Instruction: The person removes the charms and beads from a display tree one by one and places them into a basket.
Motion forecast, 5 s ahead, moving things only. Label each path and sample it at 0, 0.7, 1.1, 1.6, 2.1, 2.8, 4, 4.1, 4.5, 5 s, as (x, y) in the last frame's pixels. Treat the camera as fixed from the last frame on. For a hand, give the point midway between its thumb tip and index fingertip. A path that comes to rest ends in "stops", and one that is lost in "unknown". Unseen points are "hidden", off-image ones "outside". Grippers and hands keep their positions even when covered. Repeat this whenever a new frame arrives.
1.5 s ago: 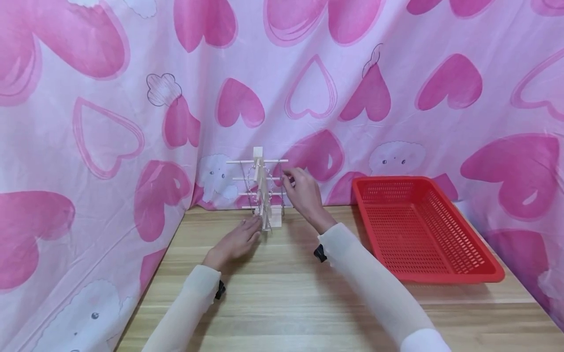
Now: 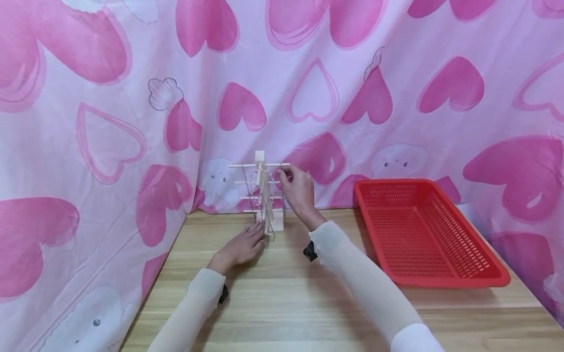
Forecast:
thin silver chain necklace: (283, 195) (284, 194) (285, 195) (286, 196) (289, 195) (298, 193) (315, 184) (318, 182) (329, 177) (343, 173)
right hand: (278, 170) (281, 169) (283, 169) (283, 168) (288, 165) (299, 162) (319, 150) (321, 149) (334, 142) (350, 136)

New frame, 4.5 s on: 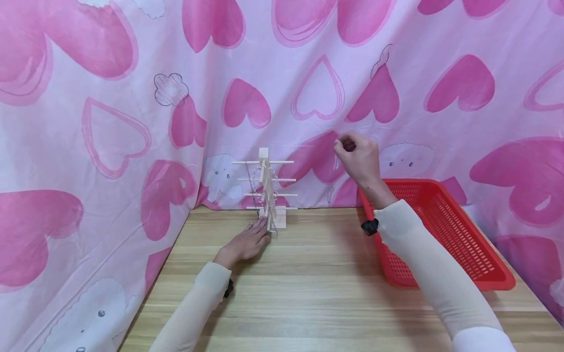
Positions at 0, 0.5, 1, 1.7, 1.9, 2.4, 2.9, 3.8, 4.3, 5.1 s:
thin silver chain necklace: (333, 176) (347, 172) (367, 166) (390, 165) (399, 164) (408, 168) (419, 172) (424, 182) (422, 193) (415, 208)
right hand: (339, 140) (355, 135) (378, 128) (410, 122) (418, 123) (432, 127) (442, 133) (446, 150) (444, 162) (434, 187)

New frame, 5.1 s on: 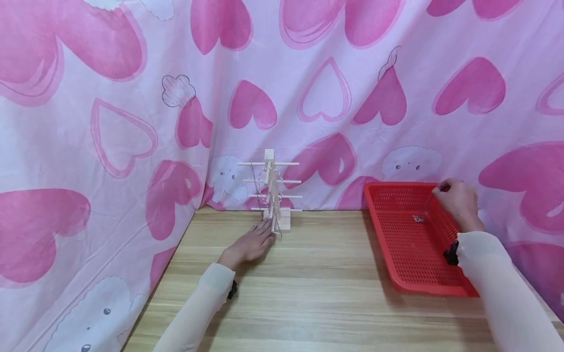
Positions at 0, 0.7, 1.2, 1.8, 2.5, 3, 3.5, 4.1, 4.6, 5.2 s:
right hand: (442, 190) (433, 208) (431, 211) (411, 194) (361, 183) (319, 187) (285, 195) (271, 200) stops

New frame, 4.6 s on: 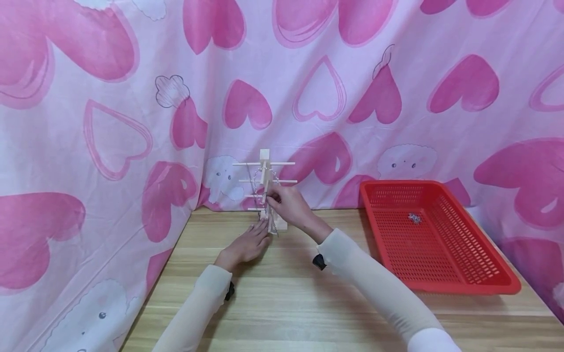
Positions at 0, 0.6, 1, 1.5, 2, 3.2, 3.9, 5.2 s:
silver necklace with bar pendant: (272, 217) (272, 217) (272, 217) (272, 217) (271, 220) (271, 221) (280, 217) (308, 201)
right hand: (266, 199) (267, 197) (267, 197) (267, 198) (267, 199) (267, 198) (278, 193) (310, 177)

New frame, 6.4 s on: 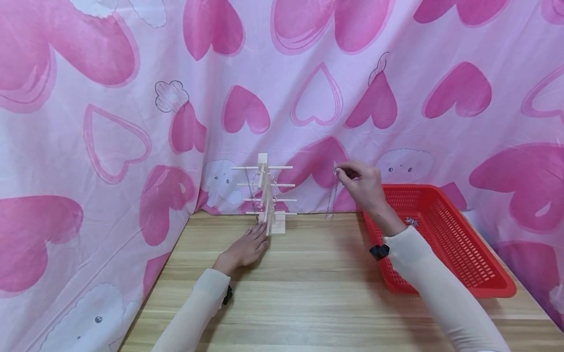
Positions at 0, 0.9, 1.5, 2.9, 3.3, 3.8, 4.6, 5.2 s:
silver necklace with bar pendant: (333, 194) (351, 188) (368, 184) (406, 184) (411, 185) (405, 187) (395, 200) (391, 210)
right hand: (338, 168) (361, 160) (380, 157) (422, 155) (425, 157) (421, 162) (408, 178) (399, 190)

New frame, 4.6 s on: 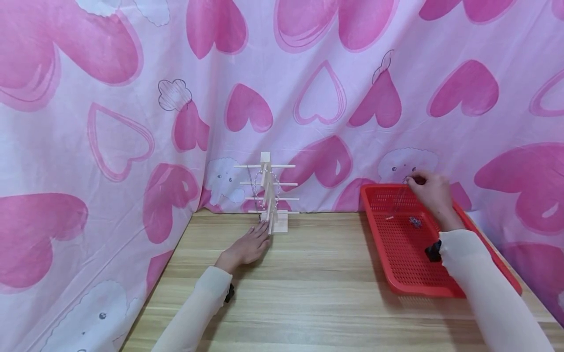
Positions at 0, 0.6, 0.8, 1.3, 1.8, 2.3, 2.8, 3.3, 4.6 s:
silver necklace with bar pendant: (398, 199) (394, 210) (392, 212) (390, 216) stops
right hand: (412, 178) (402, 190) (400, 194) (399, 203) (397, 209) (396, 210) (389, 200) (371, 189) (297, 177)

